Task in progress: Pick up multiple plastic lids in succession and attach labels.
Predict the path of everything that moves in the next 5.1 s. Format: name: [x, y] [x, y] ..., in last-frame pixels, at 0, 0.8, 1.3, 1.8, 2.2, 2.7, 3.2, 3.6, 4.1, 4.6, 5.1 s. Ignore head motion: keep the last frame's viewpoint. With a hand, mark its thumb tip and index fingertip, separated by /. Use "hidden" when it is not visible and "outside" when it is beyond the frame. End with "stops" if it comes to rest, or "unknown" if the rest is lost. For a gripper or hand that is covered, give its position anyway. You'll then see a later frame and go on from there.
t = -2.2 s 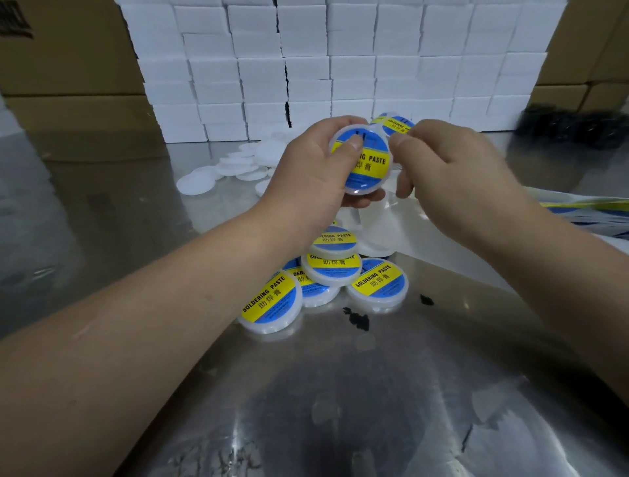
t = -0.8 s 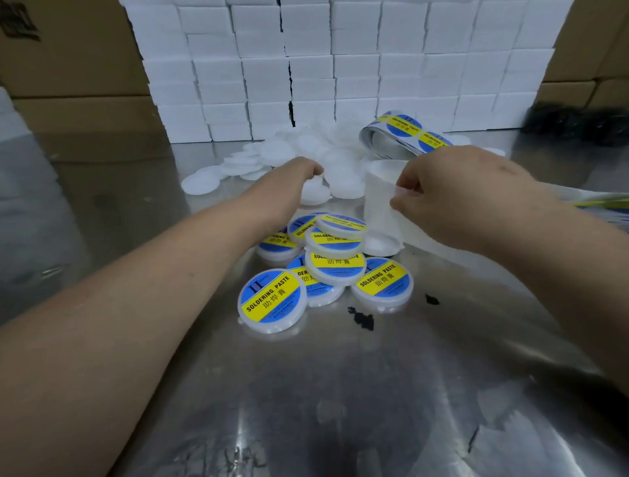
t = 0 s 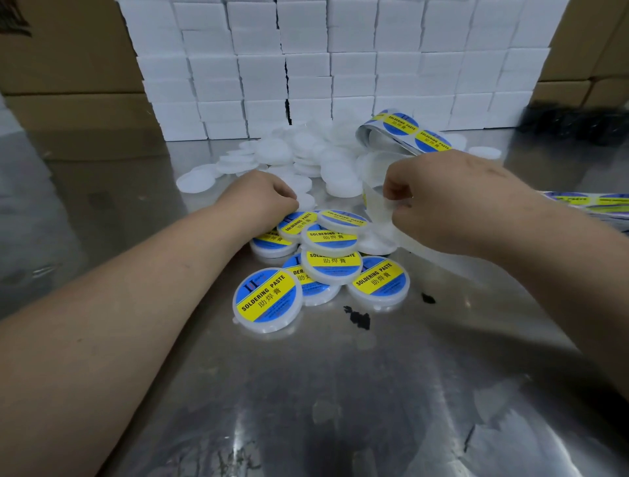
round white plastic lid: [305, 202] [314, 206] [312, 210] [313, 205] [308, 193] [294, 157] [348, 177] [350, 183] [347, 185] [346, 187] [295, 155]
long strip of blue and yellow labels: [377, 187] [380, 203] [387, 207] [383, 214] [389, 214] [385, 190] [387, 189] [383, 190] [381, 196] [382, 202] [381, 182]
round blue and yellow sticker: hidden [369, 208] [377, 205] [374, 214] [384, 217] [369, 181] [371, 176] [367, 182] [364, 182] [360, 189] [344, 159]
left hand: [296, 197]/[299, 198] [309, 201]/[294, 206] [300, 192]/[301, 201] [322, 207]/[295, 205] [305, 181]/[290, 191] [297, 154]/[297, 142] [366, 170]/[360, 158] [380, 187]/[364, 168] [376, 184]/[362, 179] [381, 187]/[366, 178] [330, 145]/[310, 151]
right hand: [404, 194]/[386, 197] [397, 193]/[383, 186] [403, 174]/[377, 176] [373, 192]/[384, 204] [391, 187]/[382, 204] [386, 166]/[363, 171] [390, 164]/[374, 129] [383, 169]/[364, 143] [386, 176]/[353, 151] [379, 178]/[349, 155] [419, 171]/[369, 134]

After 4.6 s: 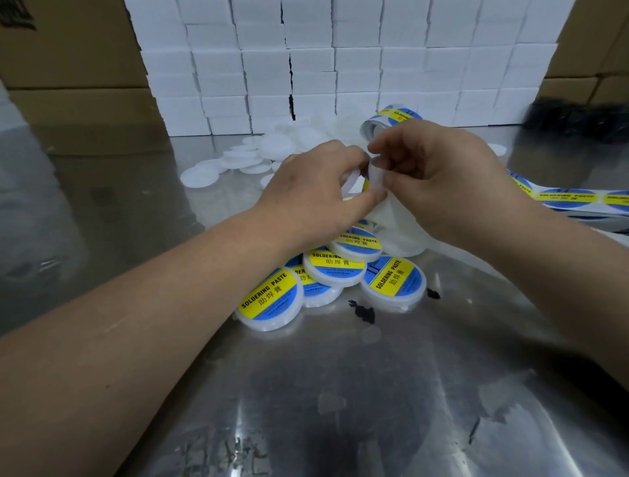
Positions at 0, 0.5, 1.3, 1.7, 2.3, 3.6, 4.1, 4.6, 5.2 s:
round white plastic lid: [351, 182] [300, 149] [305, 148] [315, 152] [330, 177] [352, 172] [352, 173] [353, 174] [362, 161]
long strip of blue and yellow labels: [387, 197] [387, 177] [406, 203] [405, 203] [406, 211] [405, 225] [405, 225] [404, 225] [405, 218]
round blue and yellow sticker: [366, 184] [350, 154] [376, 154] [374, 156] [357, 156] [354, 174] [354, 174] [355, 176] [366, 163]
left hand: [386, 181]/[371, 173] [336, 139]/[316, 145] [359, 151]/[321, 129] [359, 166]/[327, 128] [336, 140]/[352, 129] [368, 155]/[378, 136] [364, 163]/[379, 138] [364, 169]/[381, 140] [368, 169]/[399, 127]
right hand: [385, 172]/[355, 149] [425, 166]/[375, 128] [401, 123]/[389, 179] [396, 154]/[395, 181] [375, 154]/[380, 182] [372, 171]/[376, 200] [374, 170]/[384, 204] [376, 173]/[389, 208] [370, 162]/[398, 199]

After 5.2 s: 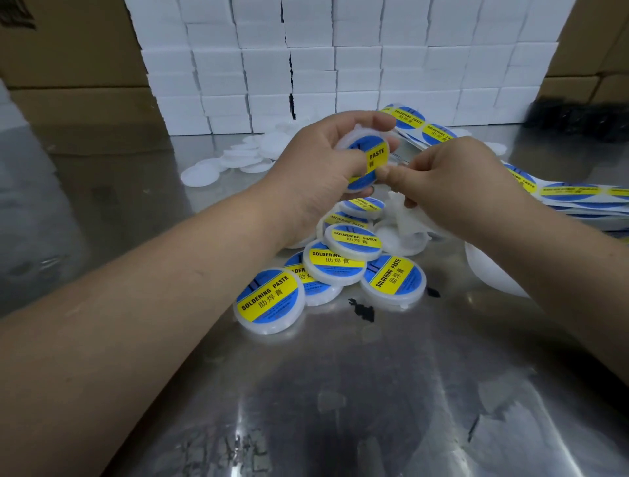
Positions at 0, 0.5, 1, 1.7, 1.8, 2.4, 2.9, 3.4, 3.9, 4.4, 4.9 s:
round white plastic lid: [362, 159] [366, 157] [375, 164] [365, 248] stops
round white plastic lid: hidden hidden hidden [271, 182] [271, 182] [271, 182] [265, 178] [259, 174] [254, 169] [264, 145] [339, 156]
round white plastic lid: hidden hidden hidden [295, 182] [295, 182] [295, 182] [290, 187] [273, 192] [278, 188] [278, 188] hidden
long strip of blue and yellow labels: [405, 216] [415, 219] [412, 213] [401, 203] [404, 189] [397, 195] [394, 204] [404, 219] [404, 200] [401, 185] [391, 172]
round blue and yellow sticker: [366, 161] [366, 158] [375, 165] [366, 246] stops
left hand: [368, 167]/[399, 125] [369, 149]/[377, 127] [376, 154]/[388, 138] [242, 172]/[247, 172] [232, 191]/[228, 188] [273, 190]/[278, 173] [284, 173]/[288, 167] [280, 187]/[261, 165] [268, 171]/[240, 152] [261, 141]/[268, 96] [360, 156]/[363, 161]
right hand: [370, 160]/[398, 197] [381, 144]/[399, 190] [382, 137]/[405, 188] [415, 177]/[373, 160] [419, 184]/[381, 144] [410, 186]/[390, 151] [407, 183]/[385, 181] [394, 183]/[386, 184] [418, 187]/[388, 159] [413, 169]/[390, 137] [406, 152]/[383, 128]

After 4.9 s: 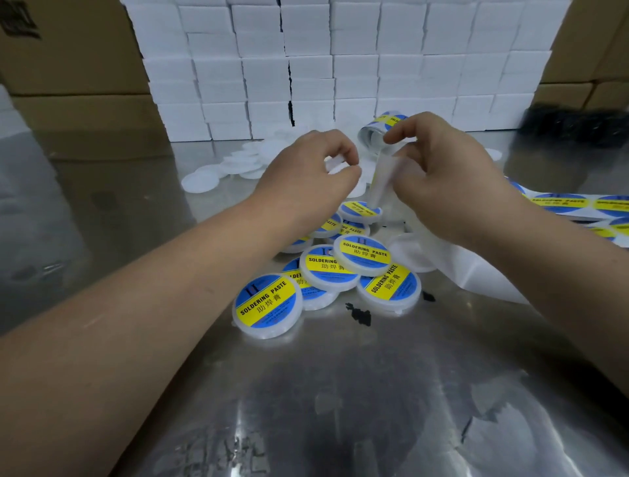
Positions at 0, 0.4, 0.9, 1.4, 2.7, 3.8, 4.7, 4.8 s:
round white plastic lid: [336, 164] [347, 177] [349, 180] [302, 161] [310, 148] [331, 163] [341, 168] [341, 168]
long strip of blue and yellow labels: [387, 180] [397, 182] [395, 179] [395, 181] [422, 213] [417, 227] stops
round blue and yellow sticker: hidden [382, 172] [360, 159] [341, 148] [373, 160] [344, 164] [344, 169] [343, 169]
left hand: [357, 164]/[359, 169] [395, 178]/[386, 178] [393, 178]/[389, 177] [326, 138]/[322, 160] [356, 166]/[317, 139] [322, 116]/[350, 131] [355, 155]/[358, 129] [356, 156]/[359, 128]
right hand: [402, 160]/[379, 137] [399, 166]/[389, 158] [389, 179]/[373, 185] [394, 150]/[392, 134] [390, 153]/[391, 173] [362, 171]/[350, 176] [363, 172]/[357, 188] [363, 173]/[360, 190]

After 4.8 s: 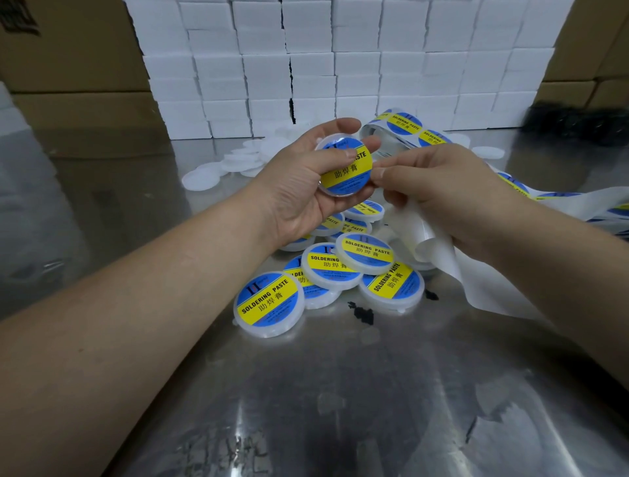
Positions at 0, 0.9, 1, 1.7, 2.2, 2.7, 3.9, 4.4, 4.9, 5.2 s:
round white plastic lid: [343, 165] [346, 168] [348, 171] [350, 175] [352, 175] [352, 176] [371, 166] [364, 174] [353, 222] [353, 222]
long strip of blue and yellow labels: [418, 228] [417, 230] [418, 230] [418, 229] [418, 228] [418, 230] [423, 236] [418, 242] [408, 194] [394, 170]
round blue and yellow sticker: [346, 166] [349, 172] [351, 174] [354, 173] [354, 175] [355, 179] [370, 168] [362, 175] [353, 219] [353, 219]
left hand: [359, 153]/[362, 125] [354, 164]/[367, 129] [357, 157]/[371, 133] [356, 151]/[374, 138] [368, 160]/[374, 138] [366, 169]/[378, 140] [368, 156]/[380, 128] [358, 130]/[374, 139] [339, 156]/[346, 183] [365, 186]/[365, 151]
right hand: [366, 170]/[362, 187] [367, 168]/[359, 182] [368, 166]/[367, 185] [368, 167]/[368, 181] [370, 168]/[366, 186] [372, 169]/[369, 185] [375, 154]/[397, 191] [365, 157]/[392, 198] [407, 160]/[385, 146] [388, 152]/[385, 113]

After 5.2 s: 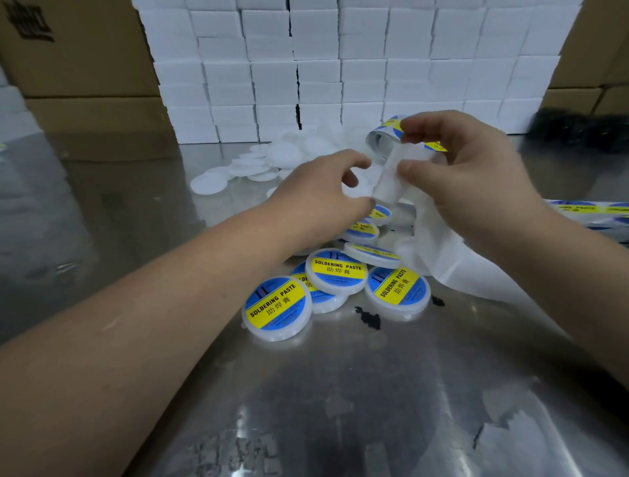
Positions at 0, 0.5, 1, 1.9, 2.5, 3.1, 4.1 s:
round white plastic lid: hidden hidden hidden [292, 197] [292, 197] [279, 201] [351, 180]
long strip of blue and yellow labels: [401, 177] [401, 202] [392, 202] [427, 203] [415, 203] [406, 204] [409, 199]
left hand: [372, 192]/[372, 157] [372, 150]/[377, 171] [376, 162]/[379, 178] [288, 161]/[304, 168] [282, 194]/[274, 196] [289, 197]/[266, 187] [377, 162]/[353, 193]
right hand: [395, 159]/[393, 121] [391, 185]/[387, 183] [389, 170]/[376, 165] [411, 167]/[420, 156] [404, 178]/[402, 174] [415, 167]/[420, 182] [405, 161]/[402, 182]

